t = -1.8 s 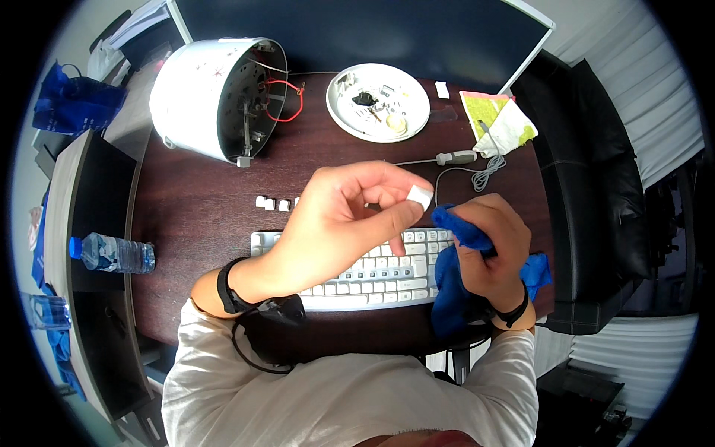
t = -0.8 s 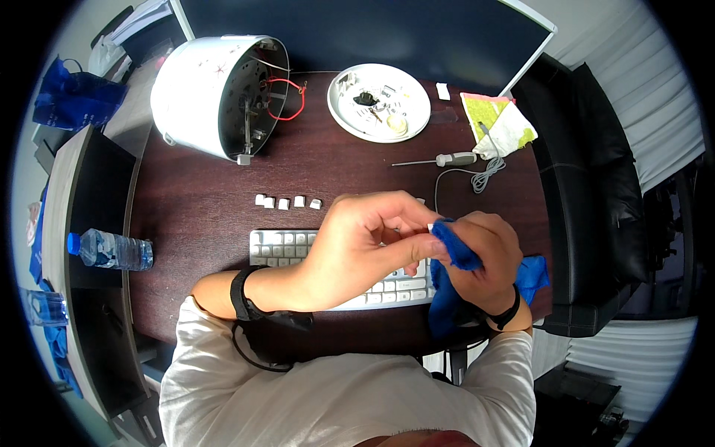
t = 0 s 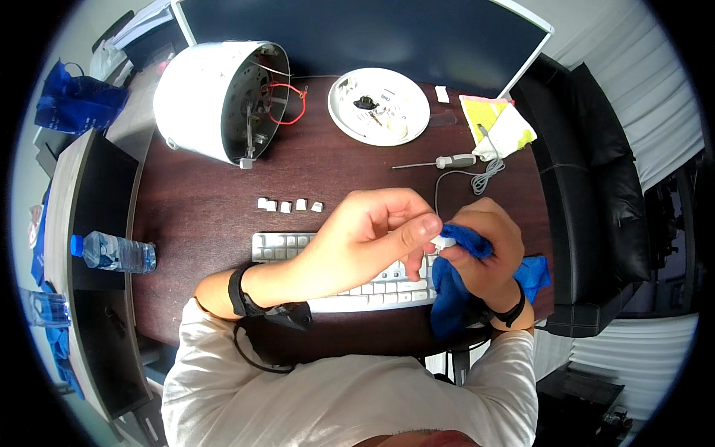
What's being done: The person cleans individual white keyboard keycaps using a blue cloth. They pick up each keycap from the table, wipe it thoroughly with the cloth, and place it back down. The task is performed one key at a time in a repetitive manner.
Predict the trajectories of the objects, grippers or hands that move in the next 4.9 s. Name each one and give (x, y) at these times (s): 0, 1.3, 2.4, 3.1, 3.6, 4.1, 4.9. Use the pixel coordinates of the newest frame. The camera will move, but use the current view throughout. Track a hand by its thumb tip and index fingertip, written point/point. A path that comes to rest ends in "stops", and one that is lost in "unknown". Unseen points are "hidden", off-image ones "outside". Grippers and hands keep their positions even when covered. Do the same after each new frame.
blue cloth: (455, 277) (466, 280) (471, 292) (473, 289) (476, 290) (472, 312) (463, 275)
white keycap: (442, 241) (444, 245) (430, 238) (432, 240) (427, 235) (426, 229) (373, 194)
left hand: (431, 233)/(439, 231) (431, 264)/(434, 247) (424, 256)/(433, 220) (423, 258)/(434, 225) (422, 253)/(426, 221) (418, 254)/(419, 228) (370, 209)/(360, 200)
right hand: (432, 251)/(448, 223) (443, 281)/(445, 252) (446, 248)/(448, 222) (443, 242)/(427, 235) (447, 248)/(429, 241) (431, 257)/(449, 233) (463, 225)/(475, 208)

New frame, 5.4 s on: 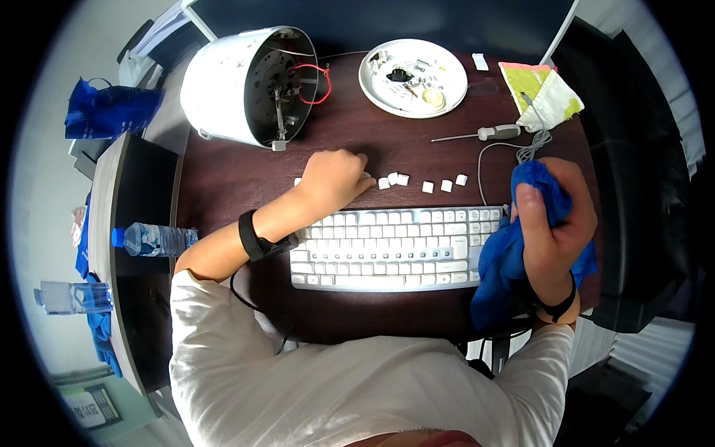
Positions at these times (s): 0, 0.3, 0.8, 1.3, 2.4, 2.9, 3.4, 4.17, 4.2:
blue cloth: (505, 253) (507, 251) (508, 249) (510, 247) (517, 248) (518, 253) (485, 312) (475, 277) (476, 276)
white keycap: (383, 183) (383, 183) (383, 183) (383, 183) (383, 183) (382, 180) (446, 209) (455, 205) (457, 208)
left hand: (372, 180)/(353, 175) (377, 188)/(355, 180) (350, 186)/(349, 176) (347, 185)/(349, 174) (378, 186)/(370, 173) (378, 188)/(375, 177) (428, 223)/(438, 202) (445, 218)/(463, 193) (444, 218)/(464, 195)
right hand: (519, 189)/(527, 169) (524, 187)/(535, 167) (536, 187)/(545, 166) (540, 187)/(549, 167) (540, 190)/(553, 165) (532, 195)/(547, 171) (449, 240)/(456, 215) (461, 227)/(472, 205) (463, 226)/(475, 205)

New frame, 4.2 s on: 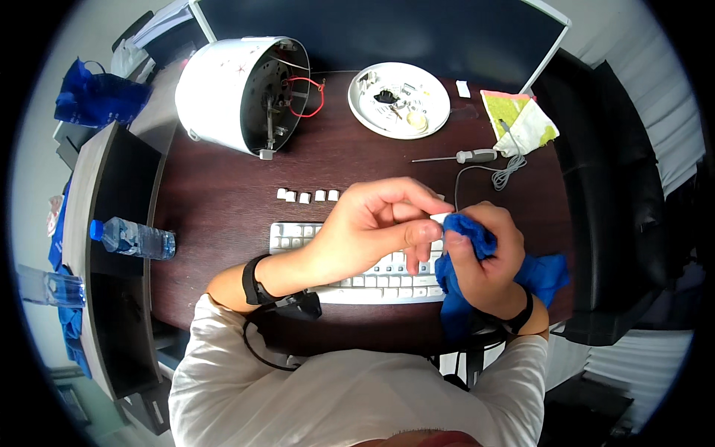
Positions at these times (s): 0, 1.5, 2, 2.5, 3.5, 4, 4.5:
white keycap: (440, 219) (439, 215) (440, 220) (435, 224) (429, 212) (417, 211) hidden
left hand: (429, 228)/(447, 207) (426, 223)/(443, 210) (430, 233)/(442, 211) (424, 234)/(442, 195) (418, 227)/(430, 184) (417, 217)/(424, 175) (420, 223)/(436, 206)
right hand: (445, 236)/(457, 217) (438, 241)/(447, 222) (449, 230)/(455, 211) (438, 231)/(443, 203) (443, 225)/(448, 196) (423, 227)/(433, 195) (430, 231)/(437, 203)

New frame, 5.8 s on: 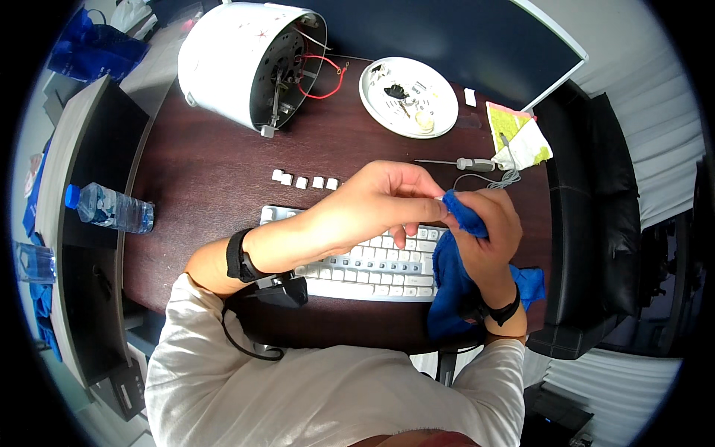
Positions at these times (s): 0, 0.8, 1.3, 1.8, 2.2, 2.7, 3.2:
right hand: (442, 217)/(459, 196) (444, 222)/(456, 200) (443, 229)/(457, 206) (450, 225)/(465, 205) (439, 219)/(459, 193) (449, 222)/(462, 200) (466, 218)/(492, 198)

